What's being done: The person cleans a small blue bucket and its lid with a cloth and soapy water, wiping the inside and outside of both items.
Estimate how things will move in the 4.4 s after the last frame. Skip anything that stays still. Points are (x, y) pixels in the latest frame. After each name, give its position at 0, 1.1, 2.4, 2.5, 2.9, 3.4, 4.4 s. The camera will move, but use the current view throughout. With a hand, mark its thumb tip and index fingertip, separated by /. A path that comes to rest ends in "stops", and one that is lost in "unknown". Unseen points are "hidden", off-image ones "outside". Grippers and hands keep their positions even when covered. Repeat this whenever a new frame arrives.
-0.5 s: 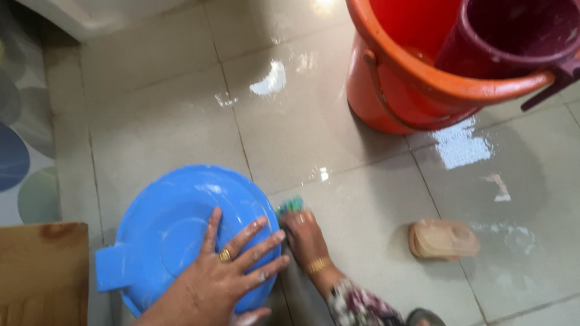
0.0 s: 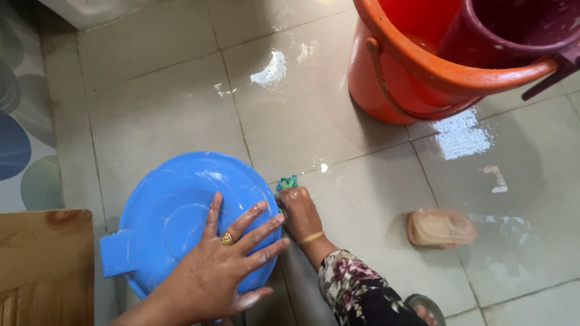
small blue bucket: (207, 249) (198, 255) (205, 223) (206, 224) (218, 234) (222, 233) (238, 214)
blue hinged lid: (197, 230) (175, 241) (135, 245) (124, 247) (123, 226) (133, 208) (120, 250)
green cloth: (286, 187) (283, 196) (295, 223) (292, 231) (304, 225) (309, 222) (336, 207)
left hand: (267, 298)/(283, 246) (265, 292)/(275, 246) (232, 276)/(248, 243) (236, 258)/(246, 225) (247, 218)/(243, 185) (229, 206)/(211, 164) (268, 289)/(276, 281)
right hand: (285, 212)/(280, 205) (276, 207)/(271, 194) (293, 214)/(301, 216) (286, 226)/(298, 217) (301, 210)/(307, 213) (309, 201)/(312, 203) (303, 212)/(306, 205)

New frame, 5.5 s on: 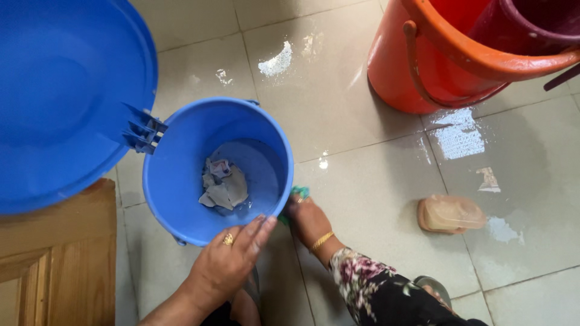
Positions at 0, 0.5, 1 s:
green cloth: (295, 197) (299, 191) (299, 184)
left hand: (251, 246)/(267, 215) (255, 231)/(258, 222) (260, 229)/(260, 227)
right hand: (291, 208)/(287, 198) (297, 195)/(289, 188) (289, 200)/(283, 185)

